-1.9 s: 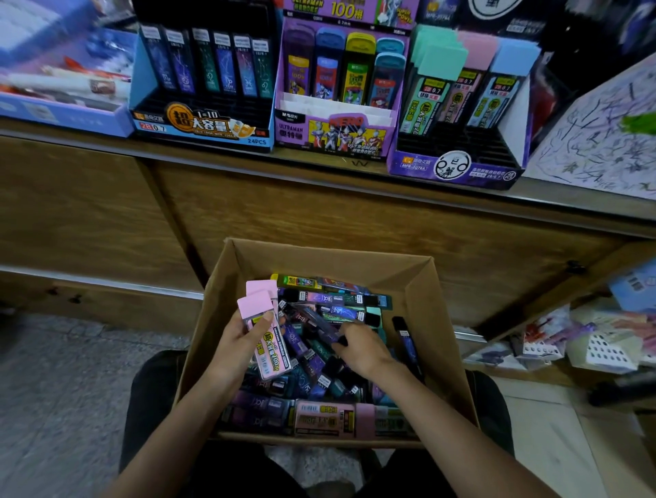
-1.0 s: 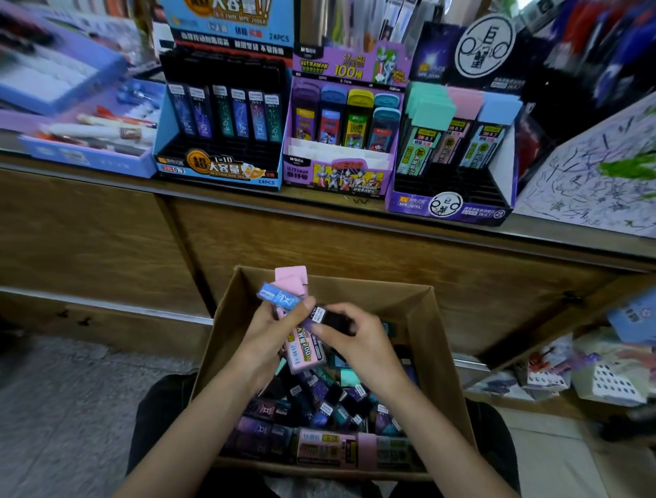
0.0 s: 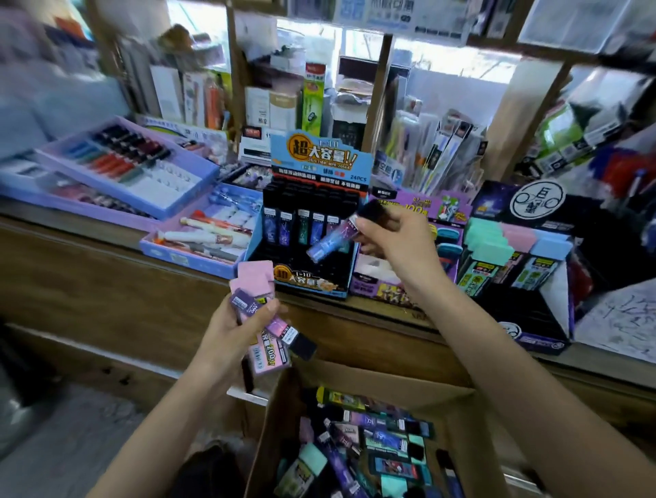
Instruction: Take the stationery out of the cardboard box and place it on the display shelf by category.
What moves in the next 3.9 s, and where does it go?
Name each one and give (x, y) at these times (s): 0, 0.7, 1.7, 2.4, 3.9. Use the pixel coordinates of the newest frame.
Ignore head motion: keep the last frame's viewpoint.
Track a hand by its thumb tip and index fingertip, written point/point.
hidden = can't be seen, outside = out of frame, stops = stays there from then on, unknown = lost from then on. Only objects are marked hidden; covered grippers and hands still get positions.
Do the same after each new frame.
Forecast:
light blue lead tube with black cap: (343, 233) (298, 225) stops
purple-pink lead tube with black cap: (273, 323) (247, 310) (252, 293) (323, 233) (316, 232)
pink lead refill case: (262, 324) (234, 309) (239, 297) (257, 276) (294, 272)
pink lead refill case: (261, 300) (233, 287) (236, 273) (257, 265) (269, 289)
left hand: (275, 307)/(272, 296) (244, 291)/(245, 285) (250, 276)/(251, 268) (265, 280)/(266, 257) (302, 282)/(296, 267)
right hand: (357, 221)/(356, 219) (302, 205)/(310, 210) (290, 245)/(294, 252) (335, 236)/(337, 237) (310, 236)/(314, 246)

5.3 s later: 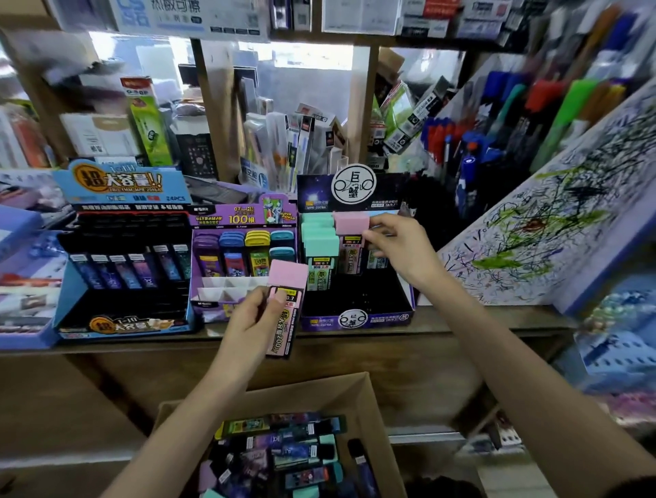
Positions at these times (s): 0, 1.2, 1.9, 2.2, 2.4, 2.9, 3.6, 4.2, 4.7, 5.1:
pink lead refill case: (351, 242) hidden (352, 226) (352, 226) (352, 226) hidden hidden hidden hidden hidden
pink lead refill case: (283, 308) (346, 259) (351, 255) stops
left hand: (285, 291)/(294, 300) (339, 259)/(342, 261) (286, 304)/(269, 288) (283, 304)/(269, 289) (272, 315)/(267, 299) outside/(238, 485) outside outside (208, 492)/outside outside/(227, 497)
right hand: (365, 231)/(357, 223) (355, 247)/(355, 241) (359, 248)/(358, 239) (360, 246)/(371, 261) (367, 253)/(374, 257) (327, 475)/(324, 471) outside outside outside outside

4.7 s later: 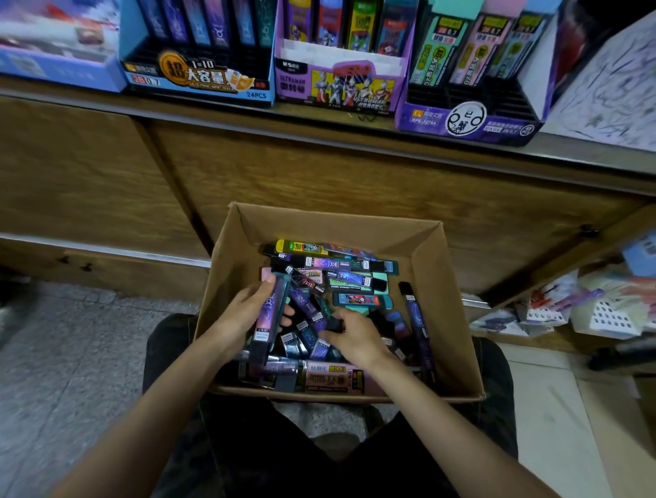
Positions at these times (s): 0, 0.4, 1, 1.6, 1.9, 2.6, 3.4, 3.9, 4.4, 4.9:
blue-violet lead tube with black cap: (324, 342) (322, 336) (314, 332) (321, 329) (354, 267) outside (246, 12) outside stops
purple-pink lead tube with black cap: (268, 318) (273, 315) (262, 304) (266, 302) (288, 272) (129, 61) (64, 53) (99, 31) (223, 13) outside
left hand: (275, 274)/(288, 291) (289, 296)/(288, 286) (276, 282)/(273, 275) (280, 282)/(277, 276) (305, 247)/(305, 245) (149, 21)/(176, 57) (91, 16)/(119, 44) outside/(153, 21) outside/(255, 21) (279, 50)/(288, 34)
right hand: (317, 332)/(324, 322) (316, 331)/(324, 312) (300, 343)/(310, 311) (312, 327)/(316, 306) (351, 244)/(350, 237) outside outside outside/(207, 1) (240, 77)/(248, 95) (366, 24)/(369, 2)

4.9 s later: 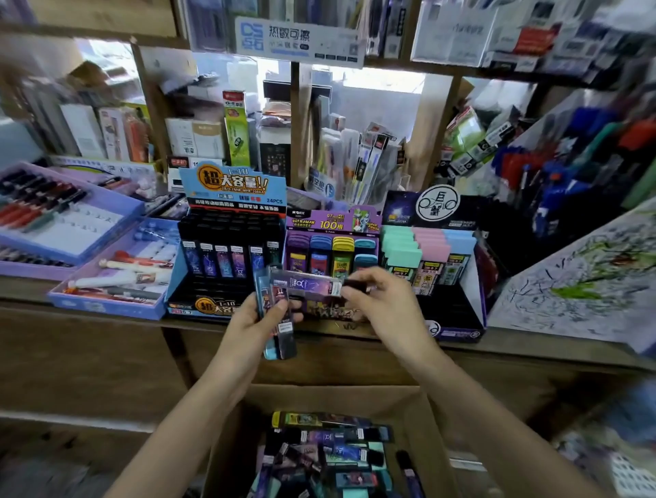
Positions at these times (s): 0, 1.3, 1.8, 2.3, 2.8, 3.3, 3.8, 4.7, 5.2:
purple-pink lead tube with black cap: (318, 284) (274, 259) stops
dark maroon lead tube with black cap: (282, 318) (222, 315) (238, 329) (263, 280) (252, 323) (227, 289) (194, 248) (188, 260) (188, 260)
teal cartoon lead case: (265, 316) (207, 314) (229, 316) (269, 266) (238, 331) (196, 333) (135, 354) (185, 339) (319, 328)
left hand: (283, 302)/(289, 290) (218, 306)/(223, 289) (238, 318)/(247, 302) (241, 307)/(247, 291) (251, 307)/(253, 297) (178, 306)/(201, 311) (106, 327)/(134, 328) (163, 313)/(186, 316) (325, 308)/(339, 302)
right hand: (342, 291)/(343, 285) (268, 243)/(272, 226) (225, 276)/(227, 267) (290, 263)/(296, 255) (260, 281)/(266, 277) (216, 248)/(220, 242) (180, 225)/(186, 219) (191, 279)/(190, 293) (328, 294)/(325, 285)

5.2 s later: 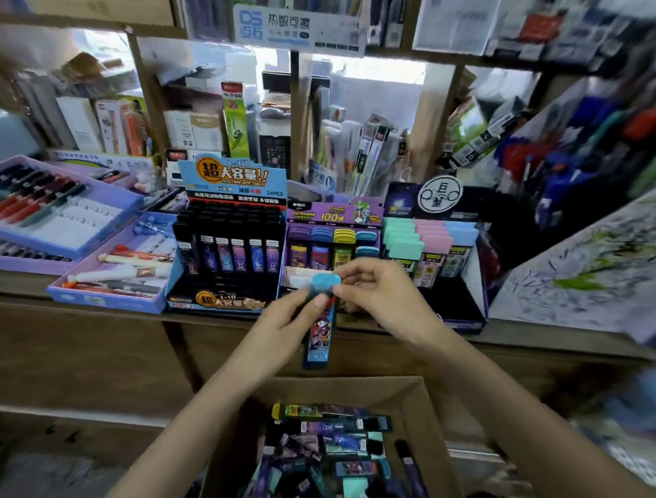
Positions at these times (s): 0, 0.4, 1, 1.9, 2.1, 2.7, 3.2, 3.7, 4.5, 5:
teal cartoon lead case: (321, 320) (374, 238) (363, 253) stops
pink lead refill case: hidden hidden hidden outside outside outside (302, 488) (293, 468) (246, 489) (245, 490)
blue lead refill case: hidden hidden hidden hidden hidden hidden outside (306, 478) (260, 477) (260, 479)
left hand: (327, 300)/(341, 294) (327, 299)/(319, 277) (321, 309)/(321, 283) outside outside outside (306, 485)/(307, 478) (305, 486)/(304, 475) (259, 494)/(257, 484) (259, 497)/(258, 486)
right hand: (330, 286)/(327, 277) (389, 221)/(390, 214) (374, 236)/(371, 226) outside outside outside outside/(364, 497) (325, 441)/(328, 445) outside outside

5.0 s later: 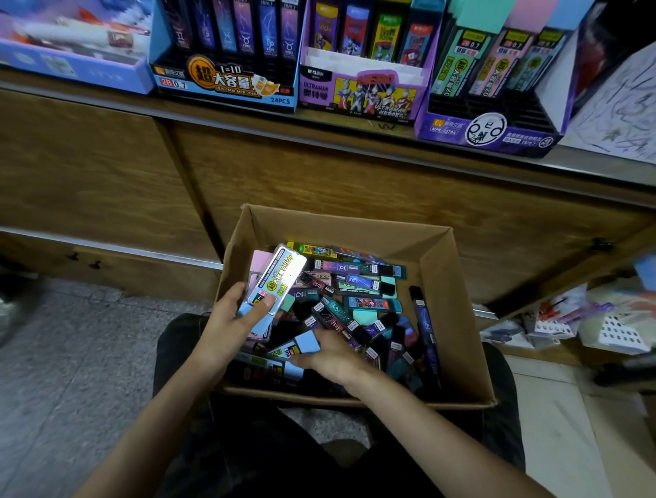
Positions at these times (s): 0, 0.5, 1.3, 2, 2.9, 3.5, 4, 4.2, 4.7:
pink lead refill case: (258, 290) (279, 275) (342, 170) (375, 105) (424, 86) (445, 42) outside outside outside
blue lead refill case: (273, 285) (289, 293) (356, 187) (391, 150) (446, 124) (471, 119) (606, 8) (575, 25) (569, 35)
blue lead refill case: (291, 350) (344, 311) (503, 103) (576, 23) outside outside outside hidden hidden
left hand: (272, 298)/(271, 292) (290, 299)/(287, 286) (355, 194)/(357, 183) (384, 147)/(377, 123) (438, 115)/(430, 86) (462, 87)/(443, 54) outside outside outside
right hand: (290, 355)/(294, 344) (350, 307)/(349, 300) (507, 98)/(514, 94) (571, 25)/(575, 8) (471, 52)/(465, 55) (480, 73)/(487, 49) outside outside (592, 4)/outside

